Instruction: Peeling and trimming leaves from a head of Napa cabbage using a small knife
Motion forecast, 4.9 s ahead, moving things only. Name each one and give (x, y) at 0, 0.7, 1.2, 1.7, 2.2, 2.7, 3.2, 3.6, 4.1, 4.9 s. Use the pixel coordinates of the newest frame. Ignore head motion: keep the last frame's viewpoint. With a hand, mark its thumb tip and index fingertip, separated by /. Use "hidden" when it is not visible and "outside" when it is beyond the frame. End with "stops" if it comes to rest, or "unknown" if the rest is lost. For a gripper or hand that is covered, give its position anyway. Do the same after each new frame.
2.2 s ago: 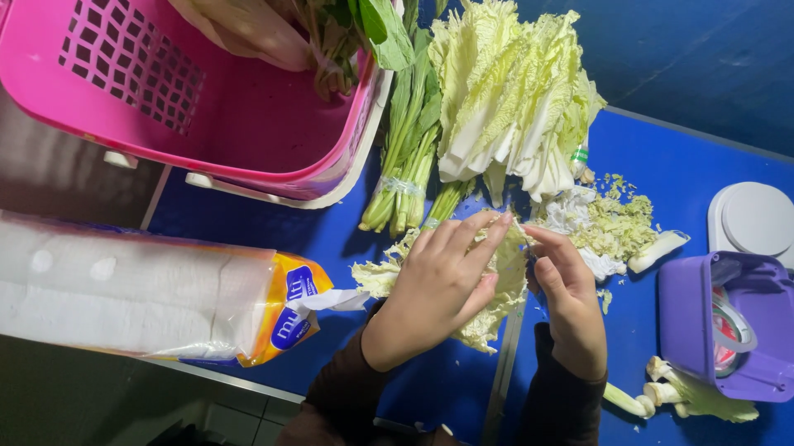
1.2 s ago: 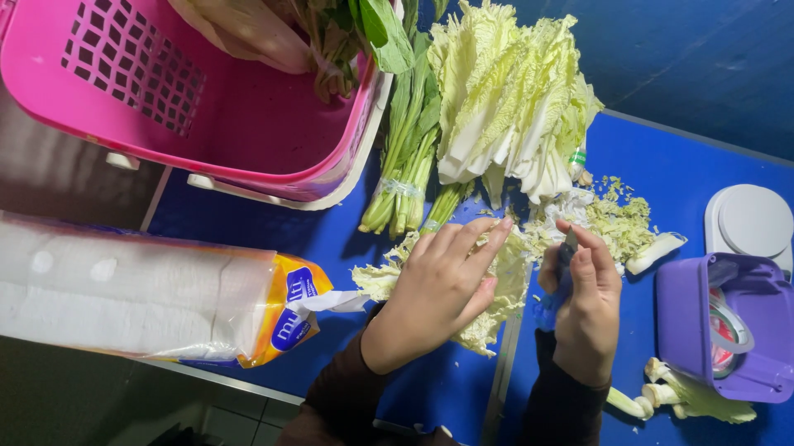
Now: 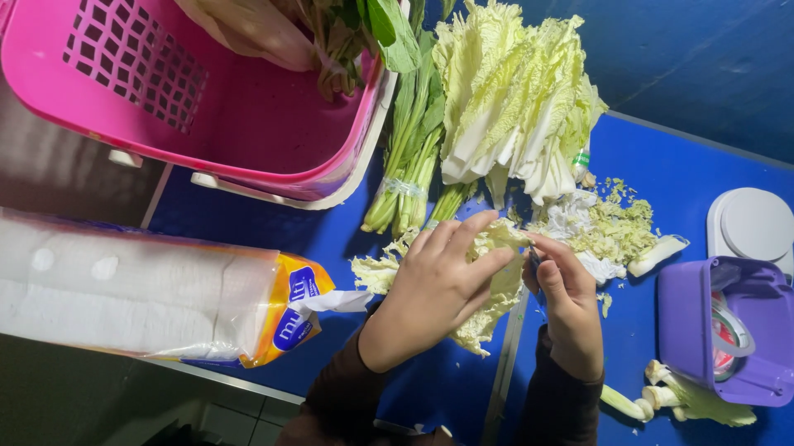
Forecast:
small blue-handled knife: (535, 258) (520, 284) (513, 287) (510, 248) (508, 244) (565, 239) (535, 266) (544, 255) (569, 273) (550, 295)
left hand: (490, 280)/(507, 253) (482, 262)/(492, 216) (486, 267)/(492, 209) (479, 260)/(486, 204) (481, 264)/(490, 207) (479, 263)/(488, 209) (489, 274)/(510, 233) (490, 283)/(517, 244) (498, 284)/(508, 231) (514, 297)/(539, 241)
right hand: (543, 261)/(527, 239) (527, 283)/(507, 254) (521, 293)/(491, 276) (520, 262)/(506, 227) (512, 254)/(501, 234) (571, 234)/(581, 201) (538, 274)/(542, 223) (547, 262)/(535, 236) (573, 280)/(583, 236) (527, 296)/(533, 266)

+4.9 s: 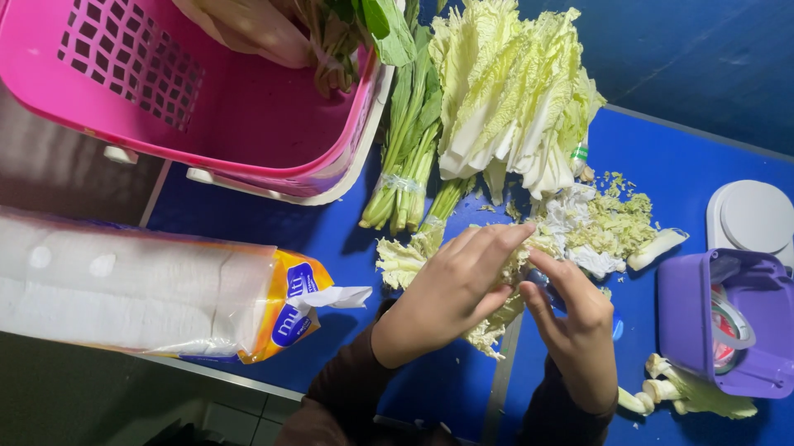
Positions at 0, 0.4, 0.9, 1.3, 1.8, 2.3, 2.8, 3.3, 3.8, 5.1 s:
small Napa cabbage head: (486, 282) (488, 283) (492, 282) (488, 277) (490, 267) (498, 268) (508, 282) (521, 263) (496, 258) (478, 273)
small blue-handled knife: (546, 285) (578, 274) (609, 278) (547, 287) (566, 280) (573, 280) (580, 281) (601, 266) (646, 266) (529, 281)
left hand: (510, 287)/(534, 230) (506, 283)/(530, 225) (511, 282)/(528, 224) (519, 279)/(530, 224) (375, 230)/(410, 164) (457, 264)/(461, 207) (461, 314)/(483, 215) (486, 301)/(465, 231) (464, 314)/(457, 234) (491, 294)/(501, 306)
right hand: (523, 287)/(529, 256) (573, 279)/(570, 257) (603, 292)/(630, 229) (513, 287)/(531, 256) (527, 279)/(538, 243) (541, 275)/(544, 243) (555, 278)/(552, 255) (579, 254)/(600, 212) (648, 273)/(657, 259) (513, 284)/(508, 258)

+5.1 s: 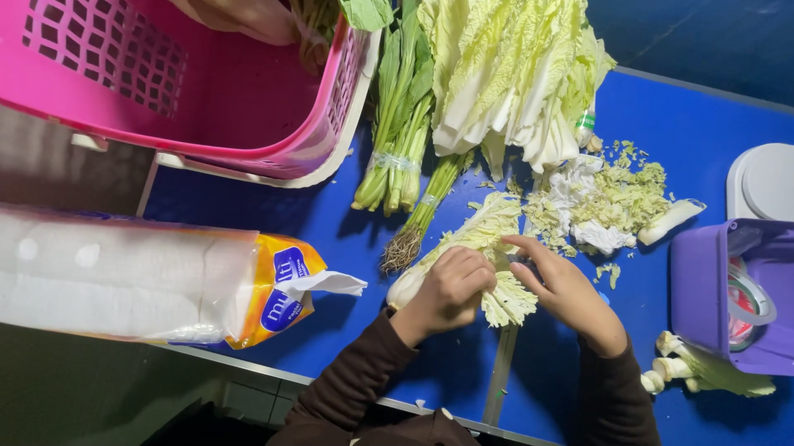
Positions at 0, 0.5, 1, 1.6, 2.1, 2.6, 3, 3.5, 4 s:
small blue-handled knife: (524, 260) (518, 263) (531, 264) (523, 267) (528, 260) (575, 242) (589, 236) (564, 248) (557, 273)
left hand: (482, 275)/(493, 287) (474, 271)/(486, 288) (469, 283)/(487, 288) (464, 293)/(487, 288) (468, 296)/(486, 287) (463, 291)/(479, 290) (477, 283)/(493, 276) (470, 277)/(446, 235) (472, 289)/(469, 258)
right hand: (506, 264)/(502, 237) (505, 263)/(490, 236) (515, 266)/(501, 242) (508, 271)/(500, 234) (510, 259)/(507, 243) (563, 242)/(562, 225) (581, 236)/(598, 217) (553, 239)/(545, 223) (530, 267)/(554, 229)

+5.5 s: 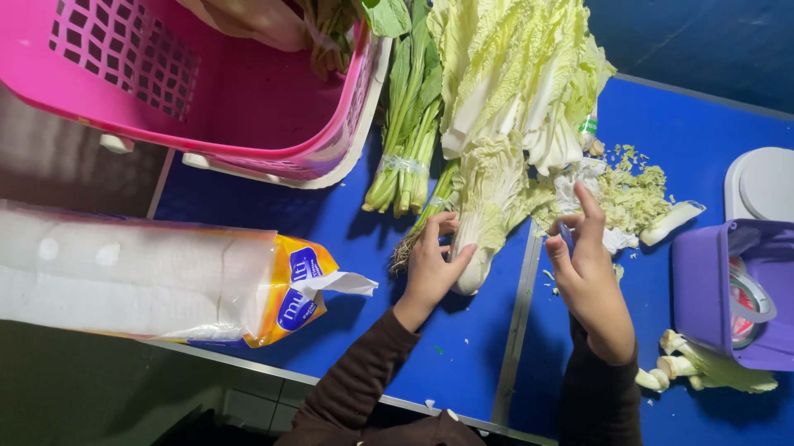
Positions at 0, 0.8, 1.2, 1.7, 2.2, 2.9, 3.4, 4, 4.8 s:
small Napa cabbage head: (484, 213) (490, 208) (492, 207) (509, 216) (500, 218) (488, 225) (491, 228) (492, 227) (484, 237)
small blue-handled knife: (566, 238) (537, 222) (542, 215) (601, 227) (548, 243) (597, 235) (556, 255) (553, 250) (543, 247)
left hand: (474, 249)/(452, 216) (510, 273)/(479, 216) (488, 264)/(464, 212) (475, 277)/(470, 214) (472, 274)/(461, 221) (486, 262)/(456, 233) (491, 269)/(463, 235) (494, 275)/(462, 231) (497, 264)/(450, 236)
right hand: (550, 236)/(579, 184) (514, 217)/(525, 197) (528, 208)/(532, 185) (569, 210)/(595, 182) (528, 242)/(531, 207) (582, 234)/(597, 193) (522, 245)/(535, 213) (516, 239)/(533, 209) (518, 223)/(533, 185)

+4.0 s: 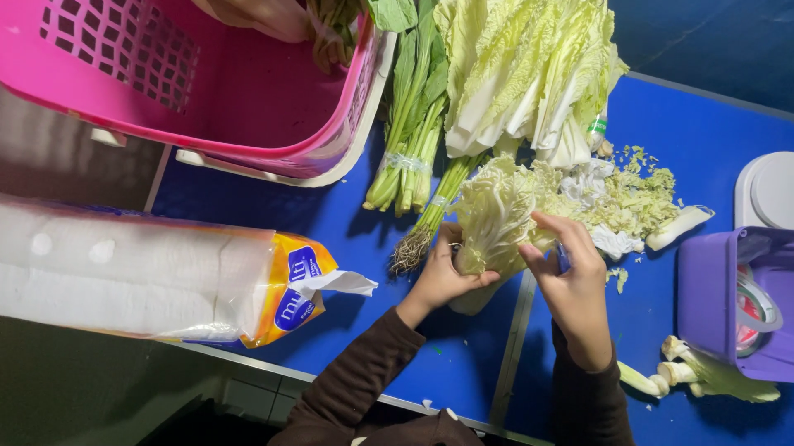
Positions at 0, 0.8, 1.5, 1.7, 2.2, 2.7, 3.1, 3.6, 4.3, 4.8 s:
small Napa cabbage head: (496, 230) (488, 240) (496, 240) (497, 239) (493, 243) (490, 246) (486, 247) (484, 247) (486, 246) (489, 240)
small blue-handled knife: (558, 258) (548, 253) (563, 237) (565, 239) (569, 232) (567, 228) (541, 237) (531, 234) (570, 218) (567, 236)
left hand: (497, 279)/(465, 233) (500, 269)/(453, 238) (495, 253)/(469, 216) (499, 236)/(493, 212) (509, 203)/(509, 158) (518, 230)/(524, 194) (517, 232)/(519, 192) (518, 233)/(518, 192) (514, 235)/(516, 192) (506, 181)/(495, 166)
right hand: (521, 245)/(539, 215) (523, 228)/(540, 189) (537, 211)/(552, 184) (539, 213)/(550, 185) (540, 213)/(548, 197) (550, 212)/(573, 190) (522, 235)/(520, 205) (514, 231)/(518, 212) (565, 211)/(564, 194) (535, 226)/(544, 213)

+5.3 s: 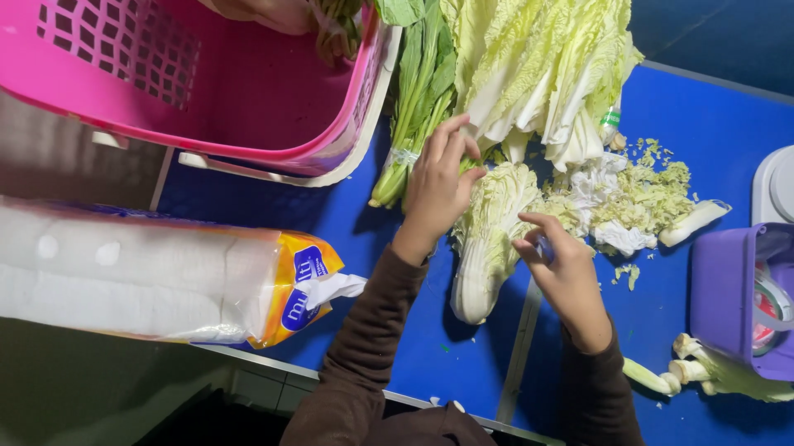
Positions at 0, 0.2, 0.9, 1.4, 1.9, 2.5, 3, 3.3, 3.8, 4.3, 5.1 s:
small Napa cabbage head: (491, 240) (491, 240) (497, 244) (555, 204) (522, 189) (528, 229) (536, 259) (535, 262) (530, 259) (525, 252) (525, 251)
small blue-handled knife: (545, 248) (533, 270) (528, 311) (547, 296) (604, 269) (644, 225) (636, 259) (635, 251) (659, 239) (729, 223) (627, 239)
left hand: (487, 169)/(473, 159) (512, 187)/(491, 130) (495, 265)/(466, 228) (516, 241)/(506, 190) (515, 238)/(477, 180) (502, 254)/(476, 222) (498, 250)/(490, 238) (491, 241)/(490, 240) (497, 242)/(479, 237) (491, 251)/(476, 230) (489, 245)/(473, 232)
right hand: (514, 243)/(519, 217) (505, 268)/(513, 236) (520, 272)/(522, 245) (537, 266)/(554, 235) (581, 266)/(647, 233) (628, 234)/(650, 184) (593, 255)/(617, 203) (593, 246)/(607, 195) (613, 230)/(631, 196) (708, 214)/(783, 169) (617, 251)/(608, 208)

